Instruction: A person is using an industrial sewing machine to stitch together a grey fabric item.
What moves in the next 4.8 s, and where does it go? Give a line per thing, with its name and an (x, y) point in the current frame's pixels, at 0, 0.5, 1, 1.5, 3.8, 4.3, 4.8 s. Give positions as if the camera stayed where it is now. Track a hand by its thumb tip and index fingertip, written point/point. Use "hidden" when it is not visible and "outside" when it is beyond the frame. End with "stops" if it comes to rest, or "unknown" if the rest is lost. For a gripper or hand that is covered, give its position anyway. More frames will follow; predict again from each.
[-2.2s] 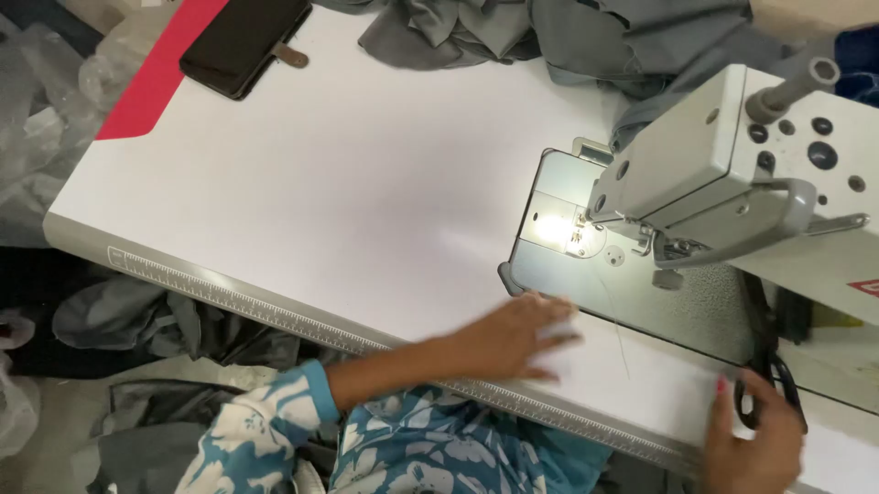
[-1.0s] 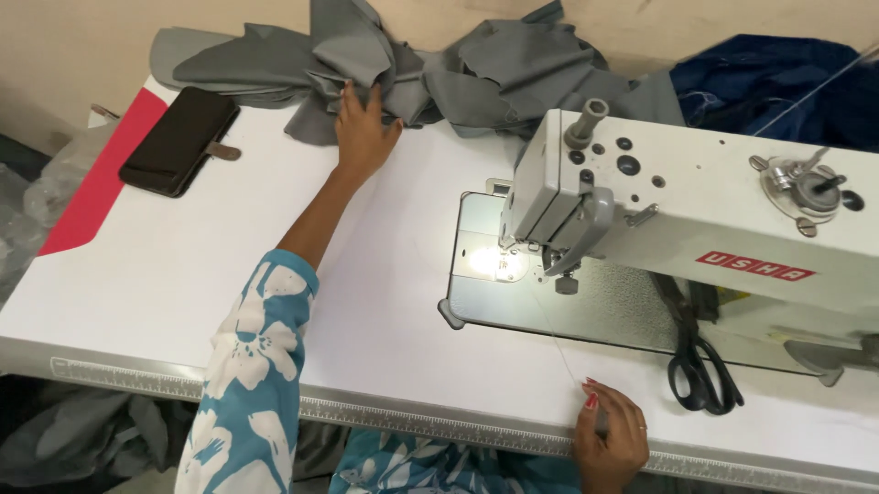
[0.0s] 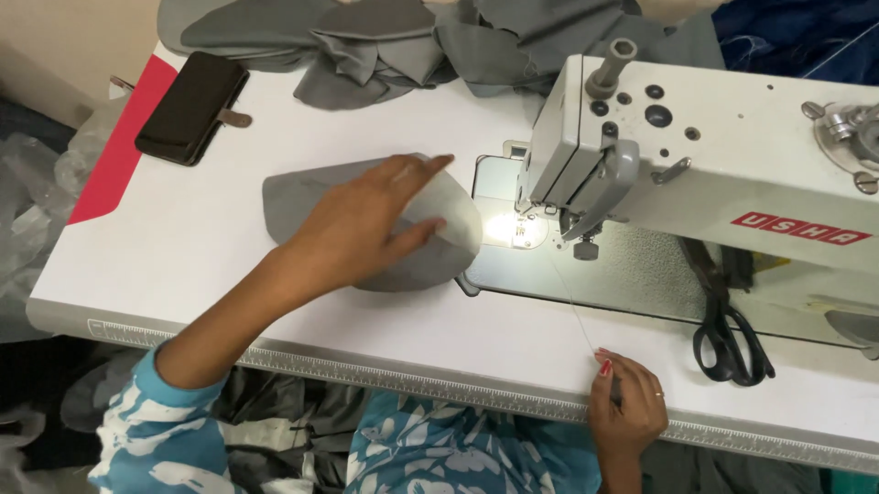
oval grey fabric piece: (371, 224) (390, 234) (382, 236) (373, 240) stops
grey sewn fabric panel with strap: hidden hidden hidden hidden hidden (502, 483) (411, 456)
left hand: (442, 237)/(454, 162) (401, 287)/(387, 238) (405, 290)/(385, 242) (416, 146)/(409, 109) (437, 347)/(438, 287) (450, 346)/(455, 294) (381, 415)/(379, 396)

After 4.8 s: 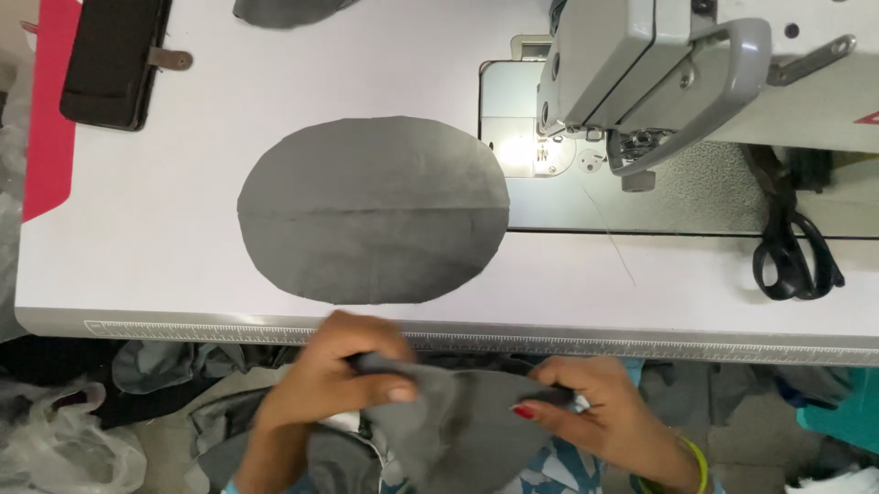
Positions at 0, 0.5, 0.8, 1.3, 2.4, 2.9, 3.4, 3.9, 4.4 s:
grey sewn fabric panel with strap: (453, 423) (359, 227) (363, 206) (360, 204) (353, 196) (348, 196) (348, 193) (366, 157) (369, 151)
left hand: (413, 391)/(407, 369) (462, 168)/(461, 148) (487, 178)/(474, 169) (486, 179)/(474, 165) (469, 202)/(482, 186) (461, 207)/(484, 192) (483, 216)/(491, 196) (509, 173)/(502, 160) (517, 167)/(501, 162)
right hand: (527, 409)/(536, 401) (450, 291)/(470, 242) (452, 287)/(465, 246) (438, 298)/(466, 240) (430, 315)/(450, 265) (430, 315)/(449, 266) (447, 321)/(461, 274) (535, 267)/(567, 217) (541, 263)/(572, 213)

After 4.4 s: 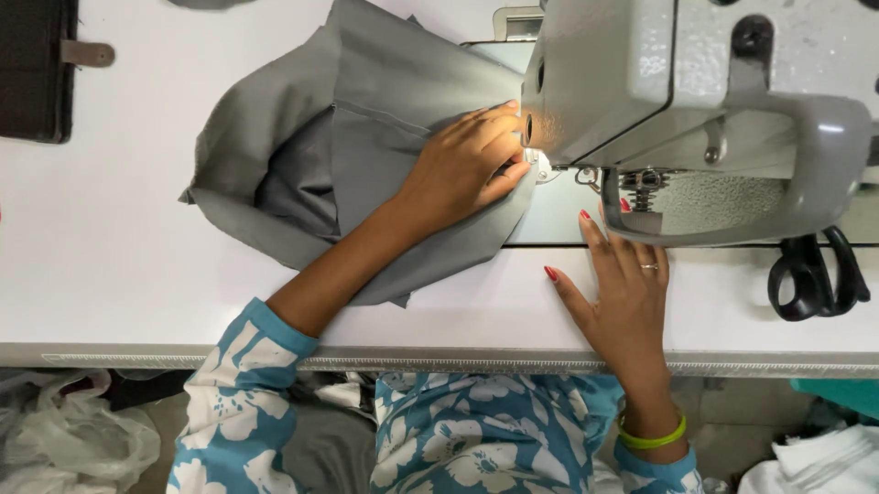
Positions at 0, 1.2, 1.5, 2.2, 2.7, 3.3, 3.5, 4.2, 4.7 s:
oval grey fabric piece: hidden hidden hidden (378, 231) (370, 230) (370, 230) (367, 232) (359, 229) (359, 234)
grey sewn fabric panel with strap: (350, 154) (366, 148) (365, 152) (349, 111) (343, 106) (349, 102) (345, 102) (339, 102) (357, 108)
left hand: (523, 165)/(505, 159) (525, 148)/(516, 143) (517, 171)/(510, 148) (249, 147)/(251, 102) (513, 174)/(521, 147) (524, 194)/(531, 179) (522, 192)/(531, 175) (512, 175)/(517, 160) (509, 204)/(518, 180)
right hand: (551, 272)/(586, 216) (570, 249)/(603, 199) (571, 250)/(604, 200) (461, 295)/(499, 215) (440, 306)/(475, 236) (443, 303)/(464, 242) (440, 303)/(461, 241) (443, 289)/(467, 230) (442, 292)/(468, 237)

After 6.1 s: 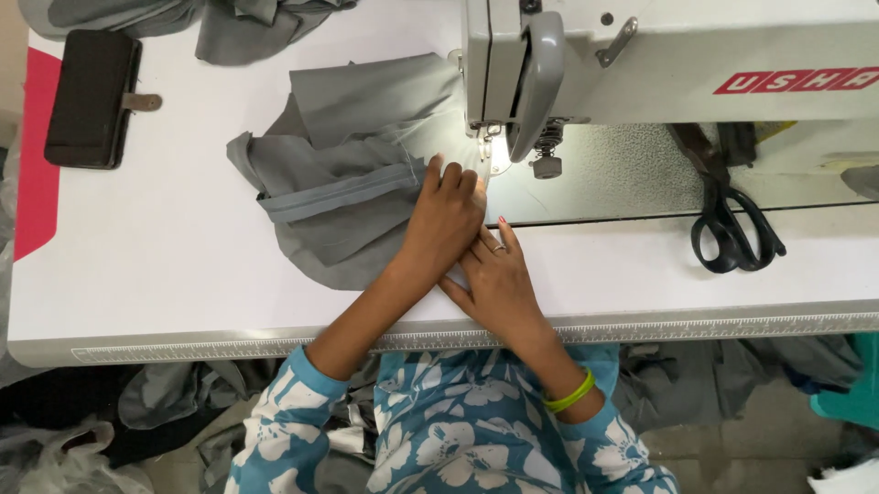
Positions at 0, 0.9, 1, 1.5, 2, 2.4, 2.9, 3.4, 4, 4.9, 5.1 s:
oval grey fabric piece: (360, 242) (366, 245) (368, 250) (421, 243) (418, 215) (418, 215) (411, 195) (402, 187) (412, 195) stops
grey sewn fabric panel with strap: (360, 154) (355, 156) (357, 159) (347, 163) (334, 155) (312, 144) (367, 178) (359, 177) (368, 181) stops
left hand: (471, 201)/(467, 196) (476, 198)/(477, 181) (477, 196)/(478, 181) (406, 216)/(407, 184) (322, 255)/(297, 233) (275, 208)/(258, 198) (311, 272)/(306, 265) (325, 296)/(320, 281) (345, 308)/(351, 283) (375, 313)/(382, 287) (377, 313)/(384, 287)
right hand: (442, 279)/(455, 248) (446, 276)/(461, 248) (448, 276)/(462, 246) (444, 276)/(457, 237) (349, 248)/(328, 229) (343, 231)/(332, 225) (390, 292)/(369, 280) (390, 293)/(369, 279) (412, 292)/(395, 282) (404, 297)/(400, 288) (420, 290)/(413, 281)

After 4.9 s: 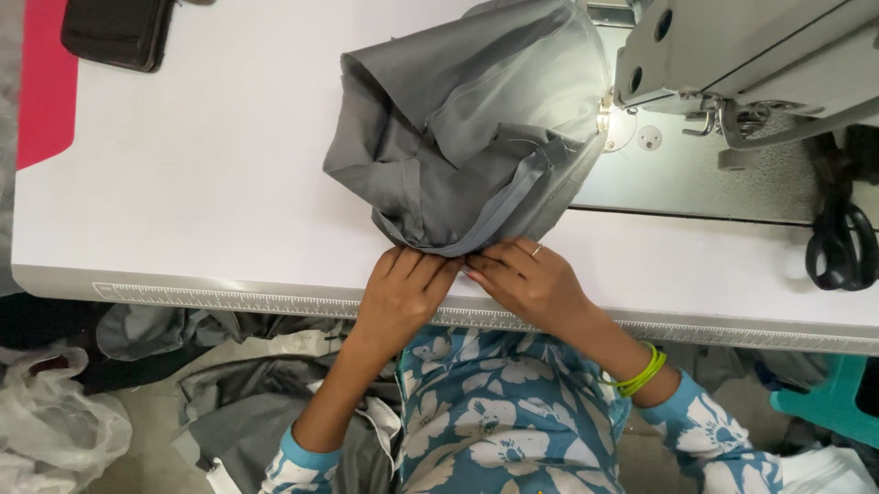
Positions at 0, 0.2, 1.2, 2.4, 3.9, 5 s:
oval grey fabric piece: (497, 144) (501, 147) (498, 146) (492, 141) (536, 178) (546, 147)
grey sewn fabric panel with strap: (460, 130) (464, 133) (465, 134) (465, 136) (521, 174) (525, 135)
left hand: (442, 281)/(455, 254) (443, 281)/(456, 255) (480, 291)/(485, 263) (486, 272)/(504, 262) (528, 279)/(540, 260) (530, 277)/(541, 261)
right hand: (479, 268)/(478, 258) (498, 263)/(494, 253) (577, 219)/(554, 192) (625, 173)/(597, 147) (641, 17)/outside (596, 13)/outside

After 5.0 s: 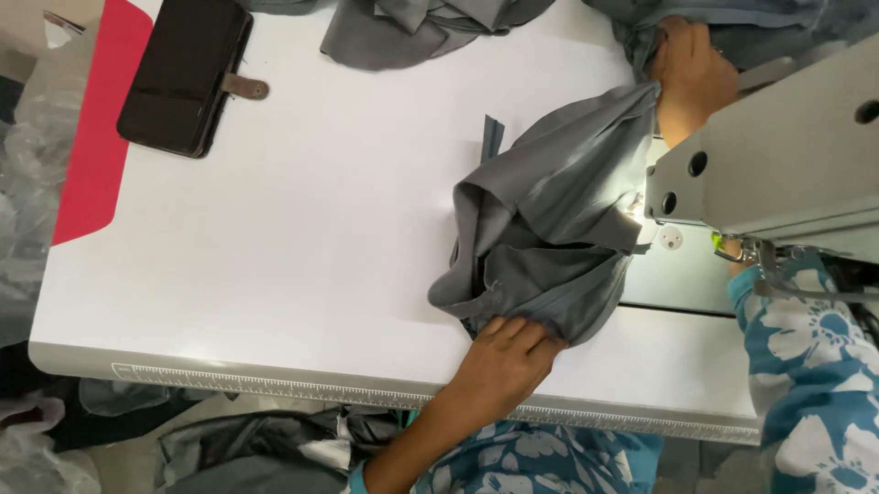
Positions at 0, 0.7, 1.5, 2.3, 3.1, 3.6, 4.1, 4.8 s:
oval grey fabric piece: (563, 226) (560, 224) (532, 231) (524, 242) (514, 238) (516, 242) (521, 236) (530, 221)
grey sewn fabric panel with strap: (547, 220) (542, 219) (508, 218) (497, 233) (490, 233) (494, 235) (499, 230) (507, 218)
crumpled grey sewn fabric item: (728, 34) (736, 50) (748, 91) stops
left hand: (548, 359)/(560, 344) (544, 362)/(561, 344) (523, 360)/(533, 343) (528, 373)/(539, 357) (527, 373)/(536, 359) (528, 375)/(537, 361) (540, 373)/(550, 360) (553, 360)/(565, 344)
right hand: (610, 102)/(615, 83) (594, 139)/(597, 123) (632, 203)/(644, 188) (620, 301)/(608, 276) (621, 291)/(595, 261) (627, 295)/(603, 276) (637, 294)/(611, 270) (635, 298)/(604, 278)

